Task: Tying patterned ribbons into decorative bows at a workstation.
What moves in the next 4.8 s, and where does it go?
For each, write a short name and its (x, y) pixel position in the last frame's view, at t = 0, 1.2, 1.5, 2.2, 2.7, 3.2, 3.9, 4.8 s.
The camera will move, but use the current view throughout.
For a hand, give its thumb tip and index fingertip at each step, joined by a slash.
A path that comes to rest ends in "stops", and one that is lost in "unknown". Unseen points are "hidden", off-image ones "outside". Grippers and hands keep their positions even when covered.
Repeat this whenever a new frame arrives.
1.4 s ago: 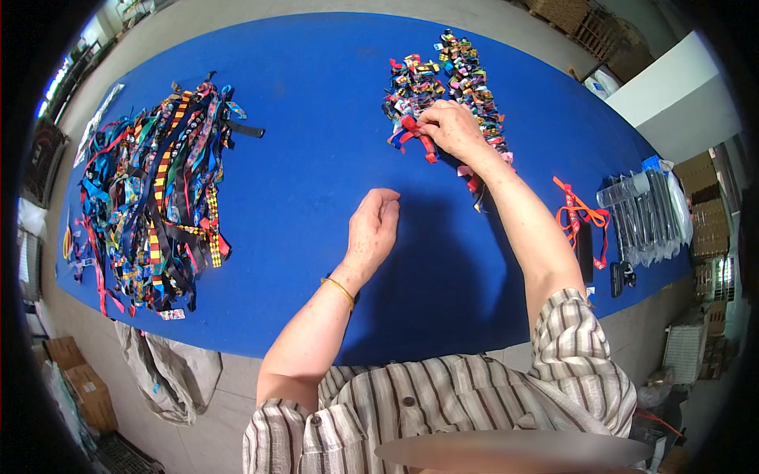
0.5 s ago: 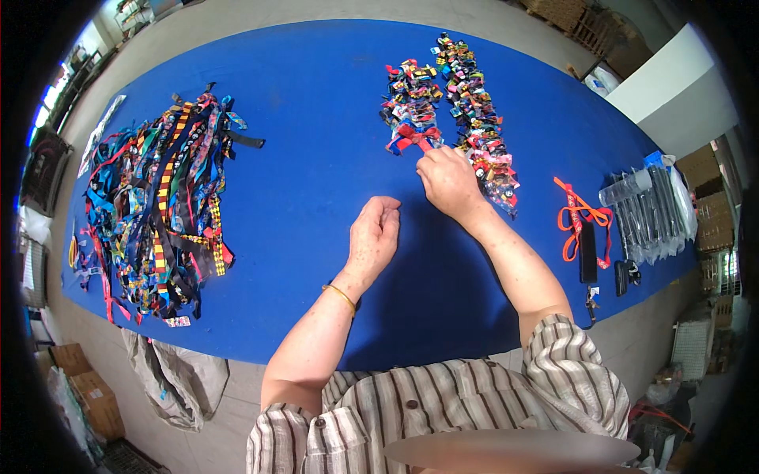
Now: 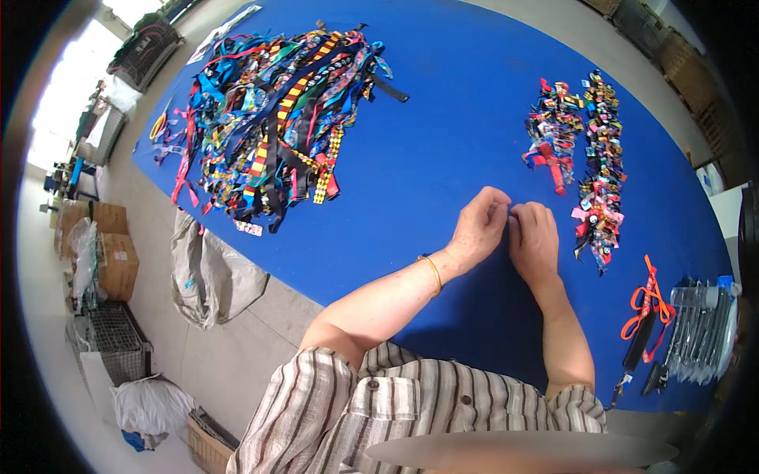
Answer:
blue patterned ribbon: hidden hidden hidden (360, 113) (462, 193) (488, 240) (505, 256) (491, 246)
left hand: (503, 206)/(505, 202) (272, 131)/(268, 124) (248, 128)/(237, 119) (363, 140)/(360, 139) (473, 239)/(470, 237) (412, 200)/(406, 204) (393, 190)/(387, 189) (462, 239)/(468, 227)
right hand: (515, 218)/(516, 211) (512, 220)/(516, 210) (510, 220)/(513, 210) (509, 223)/(512, 214) (486, 253)/(481, 239) (562, 273)/(560, 281) (585, 307)/(589, 309) (489, 239)/(495, 230)

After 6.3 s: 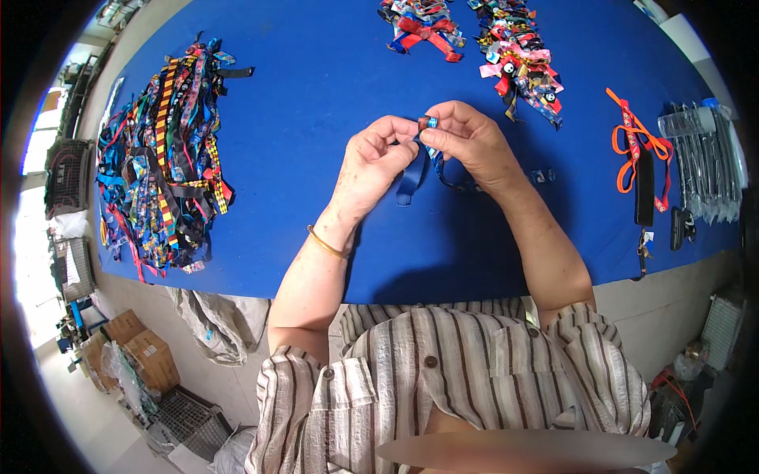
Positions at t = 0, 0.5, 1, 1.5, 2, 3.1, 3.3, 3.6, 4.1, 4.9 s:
blue patterned ribbon: (431, 148) (434, 151) (432, 151) (399, 139) (387, 131) (417, 134) (417, 136) (410, 133) (408, 130) (409, 136)
left hand: (416, 144)/(421, 135) (426, 144)/(428, 138) (429, 144)/(427, 146) (378, 115)/(387, 118) (361, 112)/(372, 113) (405, 132)/(412, 138) (407, 132)/(415, 137) (403, 127)/(411, 132) (384, 116)/(398, 115) (388, 122)/(398, 122)
right hand: (423, 137)/(426, 127) (429, 132)/(430, 128) (430, 129)/(429, 130) (414, 159)/(409, 131) (419, 144)/(419, 124) (432, 118)/(422, 127) (426, 124)/(410, 132) (421, 134)/(402, 132) (446, 106)/(430, 104) (436, 116)/(420, 112)

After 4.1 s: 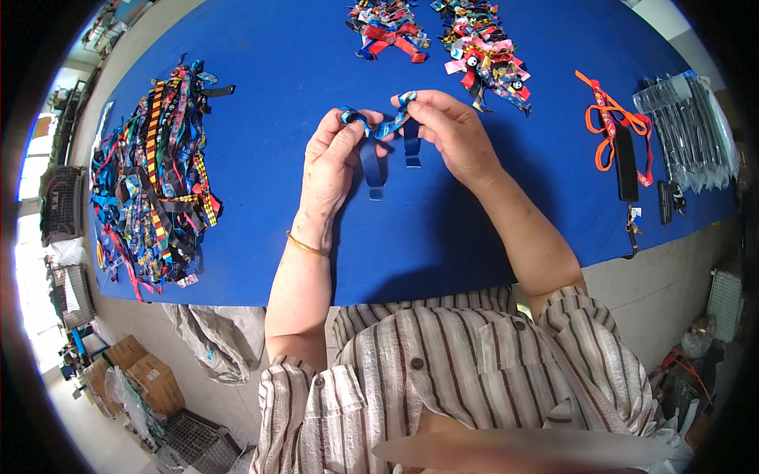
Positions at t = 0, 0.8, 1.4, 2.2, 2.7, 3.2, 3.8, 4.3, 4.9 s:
blue patterned ribbon: (379, 130) (381, 136) (379, 135) (375, 135) (376, 132) (380, 129) (382, 138) (391, 146) (395, 145)
left hand: (356, 119)/(369, 117) (359, 123)/(369, 124) (356, 122)/(360, 122) (355, 121)/(361, 121) (356, 120)/(365, 123) (364, 126)/(367, 118) (374, 138)/(364, 136) (395, 144)/(384, 148) (394, 143)/(382, 146)
right hand: (414, 104)/(399, 104) (405, 115)/(391, 114) (401, 118)/(398, 103) (396, 122)/(389, 121) (402, 120)/(399, 115) (400, 120)/(403, 104) (394, 143)/(394, 120) (400, 146)/(395, 123) (402, 135)/(403, 132)

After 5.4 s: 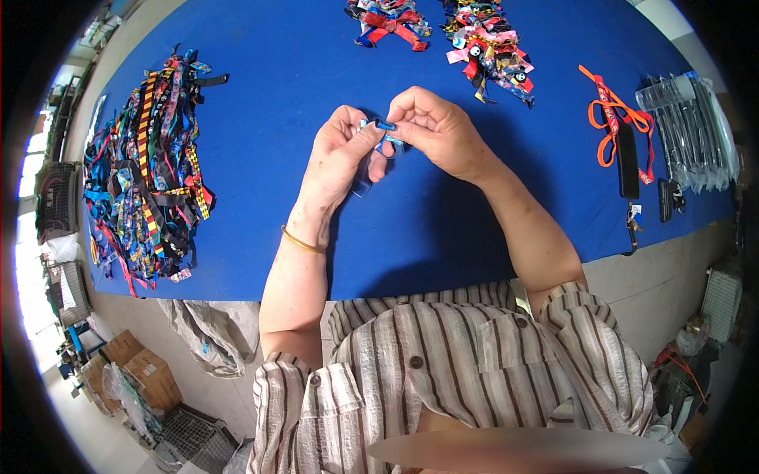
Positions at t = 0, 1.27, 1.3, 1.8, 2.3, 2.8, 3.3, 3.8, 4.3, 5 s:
blue patterned ribbon: (383, 133) (387, 136) (386, 135) (383, 132) (379, 126) (388, 132) (396, 117) (407, 116) (388, 112) (380, 123)
left hand: (376, 123)/(369, 125) (391, 144)/(366, 145) (389, 143)/(365, 145) (394, 146)/(366, 143) (381, 132)/(363, 139) (386, 143)/(381, 143) (378, 130)/(377, 133) (369, 139)/(403, 138) (369, 116)/(372, 117) (378, 124)/(362, 107)
right hand: (391, 131)/(392, 121) (400, 142)/(395, 127) (398, 142)/(393, 127) (399, 138)/(394, 121) (392, 134)/(394, 120) (393, 119)/(390, 129) (402, 103)/(403, 108) (415, 95)/(419, 94) (405, 100)/(408, 100) (394, 111)/(396, 112)

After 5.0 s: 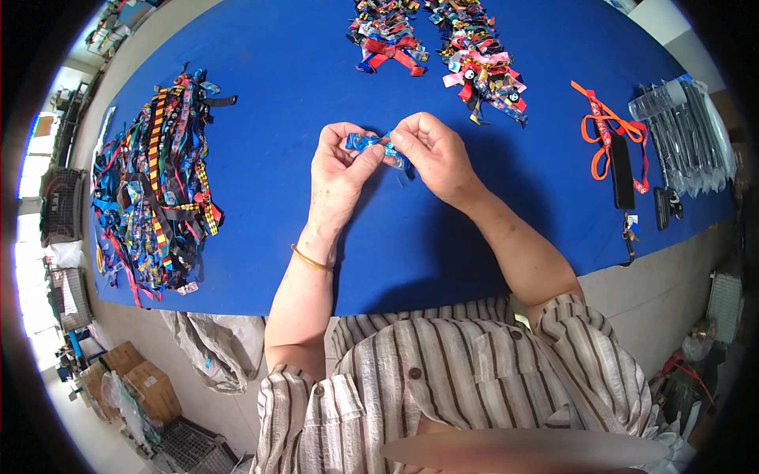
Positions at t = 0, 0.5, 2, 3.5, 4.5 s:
blue patterned ribbon: (381, 147) (397, 166) (389, 148) (399, 160) (386, 147)
left hand: (379, 147)/(364, 131) (408, 167)/(389, 145) (376, 142)/(386, 145) (394, 153)/(394, 150) (375, 142)/(373, 143)

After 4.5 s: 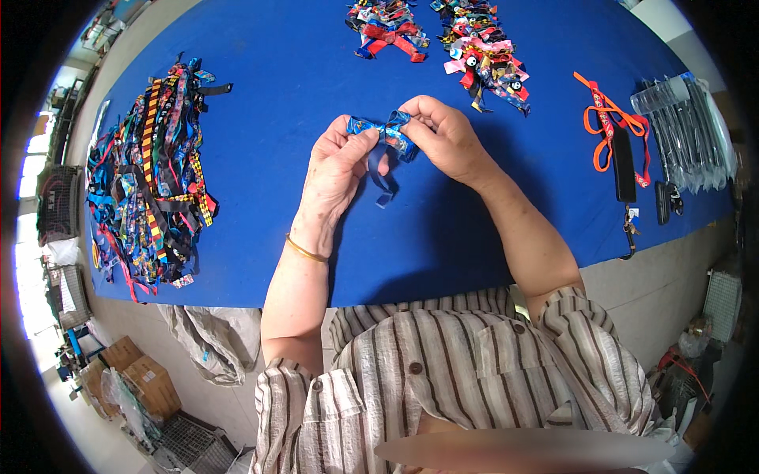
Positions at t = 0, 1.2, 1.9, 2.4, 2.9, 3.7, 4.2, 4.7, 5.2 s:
left hand: (374, 128)/(372, 130) (381, 133)/(383, 110) (367, 127)/(366, 130) (357, 127)/(362, 127) (363, 129)/(371, 121) (375, 142)/(371, 140) (354, 121)/(367, 126) (351, 117)/(382, 130) (360, 125)/(377, 138)
right hand: (400, 127)/(394, 124) (407, 108)/(393, 108) (396, 122)/(390, 113) (412, 114)/(400, 117) (396, 126)/(383, 120) (388, 114)/(367, 138) (390, 123)/(381, 108) (399, 121)/(379, 133) (402, 118)/(396, 135)

